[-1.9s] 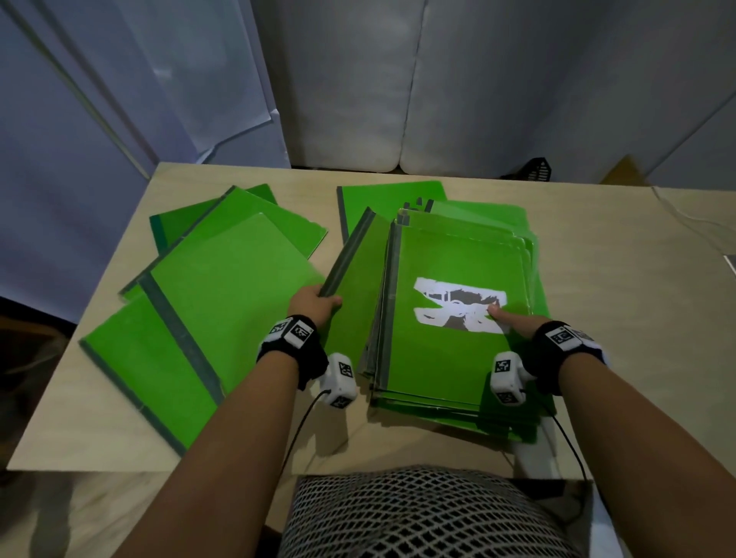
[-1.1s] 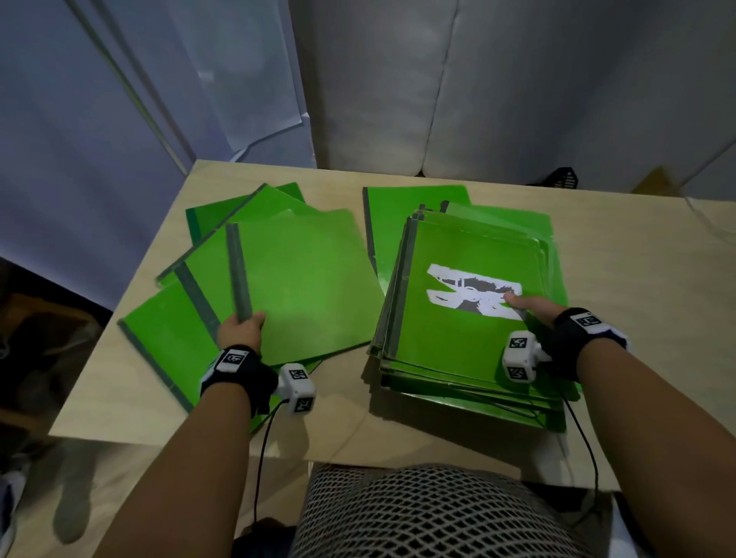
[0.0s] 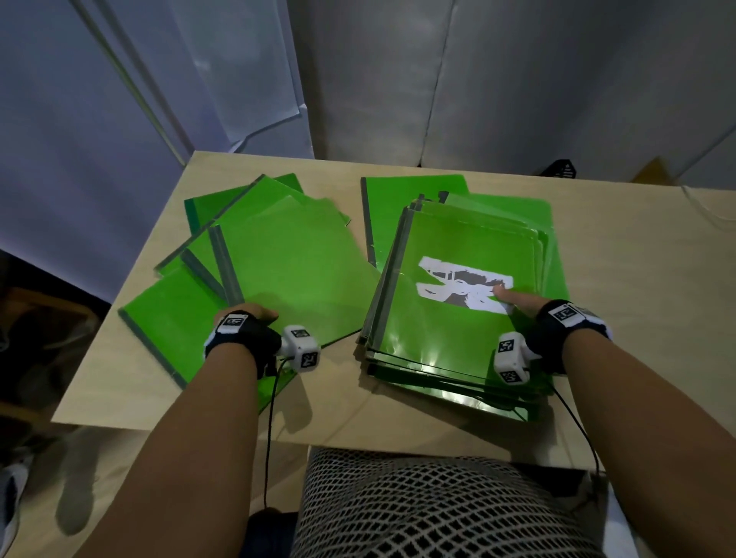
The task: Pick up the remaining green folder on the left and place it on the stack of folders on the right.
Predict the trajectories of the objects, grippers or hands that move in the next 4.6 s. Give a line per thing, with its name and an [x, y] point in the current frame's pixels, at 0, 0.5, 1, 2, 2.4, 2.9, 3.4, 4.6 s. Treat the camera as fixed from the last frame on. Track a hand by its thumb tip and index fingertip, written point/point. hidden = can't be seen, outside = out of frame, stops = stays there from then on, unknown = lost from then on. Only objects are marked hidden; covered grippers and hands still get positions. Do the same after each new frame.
light green folder with grey spine: [293, 276] [317, 185] [450, 301] hidden hidden hidden hidden hidden
light green folder with wide grey spine: [207, 260] [223, 189] hidden hidden hidden hidden hidden hidden
green folder with grey spine: [173, 322] [173, 322] [173, 322] [225, 277] [275, 250] [258, 229] [254, 223] [484, 273]
green folder with thin grey spine: [255, 198] [255, 198] [255, 198] [255, 198] [238, 186] [243, 177] hidden hidden
left hand: [276, 335]/[262, 312] [283, 232]/[270, 241] [392, 310]/[367, 290] [220, 305]/[183, 308] [249, 250]/[229, 222] [244, 247]/[221, 222] [241, 245]/[229, 234] [437, 281]/[399, 294]
right hand: [489, 292]/[506, 309] [490, 291]/[506, 307] [507, 274]/[517, 294] [493, 316]/[515, 316] [477, 301]/[508, 324] [484, 292]/[506, 331] [483, 292]/[508, 337] [497, 288]/[537, 316]

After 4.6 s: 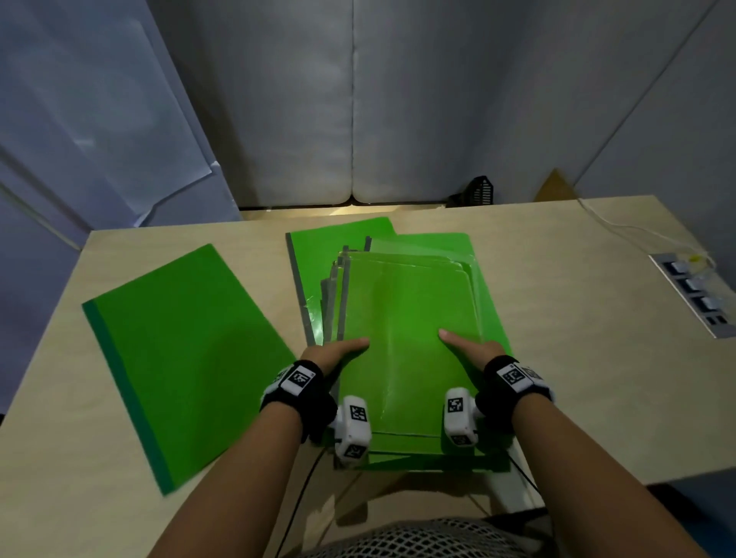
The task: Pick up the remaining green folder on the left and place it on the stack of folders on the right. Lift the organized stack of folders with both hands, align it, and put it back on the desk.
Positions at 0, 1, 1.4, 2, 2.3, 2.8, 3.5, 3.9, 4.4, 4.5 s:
stack of green folders: [407, 351] [448, 327] [439, 332] [425, 340] [386, 351] [350, 356] [356, 338] [386, 339] [396, 341] [395, 341]
dark green folder with teal spine: [187, 357] [187, 357] [187, 357] [187, 357] [187, 357] [133, 329] [225, 302] hidden hidden hidden
bright green folder with grey spine: [322, 255] [322, 255] [328, 282] [308, 303] [261, 323] [221, 345] [262, 341] hidden hidden hidden
left hand: [372, 341]/[339, 355] [422, 335]/[371, 325] [343, 309]/[304, 324] [280, 328]/[277, 326] [224, 351]/[219, 349] [179, 387]/[156, 401] [257, 371]/[241, 349] [308, 333]/[316, 345] [327, 319]/[330, 347] [331, 309]/[321, 348]
right hand: [432, 337]/[477, 350] [477, 307]/[509, 330] [465, 319]/[498, 344] [452, 331]/[489, 352] [413, 337]/[448, 353] [371, 333]/[411, 343] [383, 309]/[426, 318] [414, 321]/[455, 331] [437, 335]/[474, 337] [437, 333]/[474, 336]

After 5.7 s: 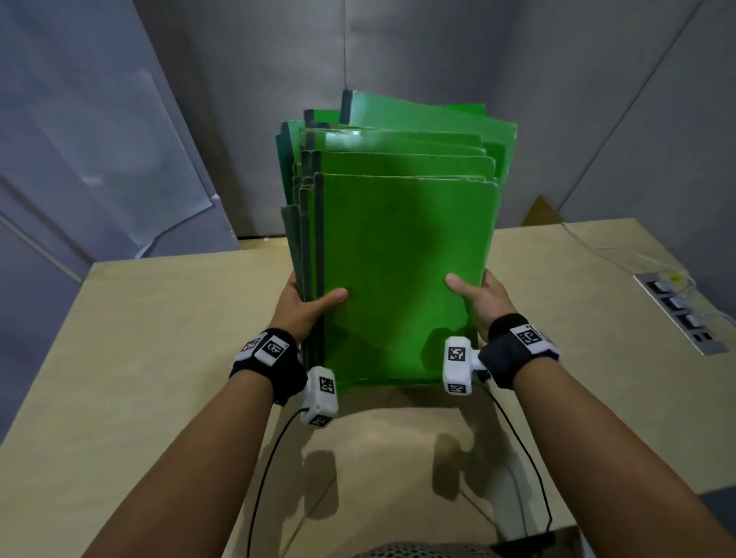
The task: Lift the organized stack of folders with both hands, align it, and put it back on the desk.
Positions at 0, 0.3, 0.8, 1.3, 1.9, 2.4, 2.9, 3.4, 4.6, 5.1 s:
stack of green folders: [399, 259] [397, 254] [395, 279] [399, 290] [399, 286] [404, 287] [401, 288] [402, 287] [395, 283] [392, 283]
left hand: [343, 297]/[326, 274] [344, 306]/[319, 264] [347, 318]/[314, 261] [331, 249]/[306, 209] [310, 227]/[315, 213] [307, 154]/[318, 190] [313, 145]/[327, 185] [309, 160]/[344, 189] [271, 222]/[309, 225] [331, 281]/[302, 247]
right hand: [437, 269]/[454, 266] [446, 294]/[452, 265] [446, 303]/[446, 268] [504, 217]/[483, 212] [483, 227]/[480, 218] [499, 162]/[481, 189] [506, 164]/[479, 187] [489, 226]/[479, 207] [499, 222]/[471, 224] [513, 220]/[485, 227]

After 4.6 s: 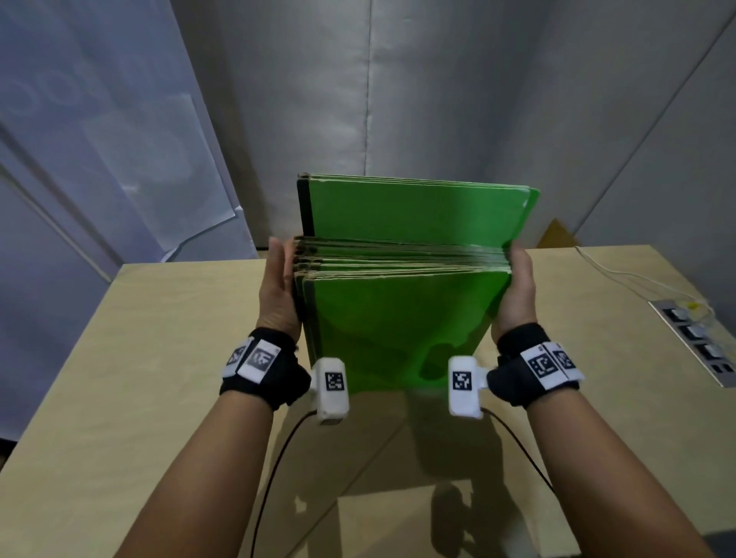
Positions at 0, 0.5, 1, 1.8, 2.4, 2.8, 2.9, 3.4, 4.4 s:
stack of green folders: [405, 292] [402, 292] [402, 290] [406, 280] [402, 287] [386, 329] [382, 346] [371, 359] [368, 354]
left hand: [292, 228]/[327, 233] [344, 287]/[318, 255] [363, 325]/[336, 285] [344, 330]/[319, 285] [335, 355]/[320, 317] [333, 370]/[315, 362] [330, 390]/[308, 380] [328, 395]/[300, 398] [327, 374]/[294, 364]
right hand: [508, 238]/[481, 239] [521, 236]/[496, 243] [448, 313]/[485, 288] [448, 331]/[477, 308] [445, 351]/[472, 328] [432, 353]/[445, 344] [429, 371]/[440, 360] [416, 374]/[435, 369] [418, 344]/[443, 346]

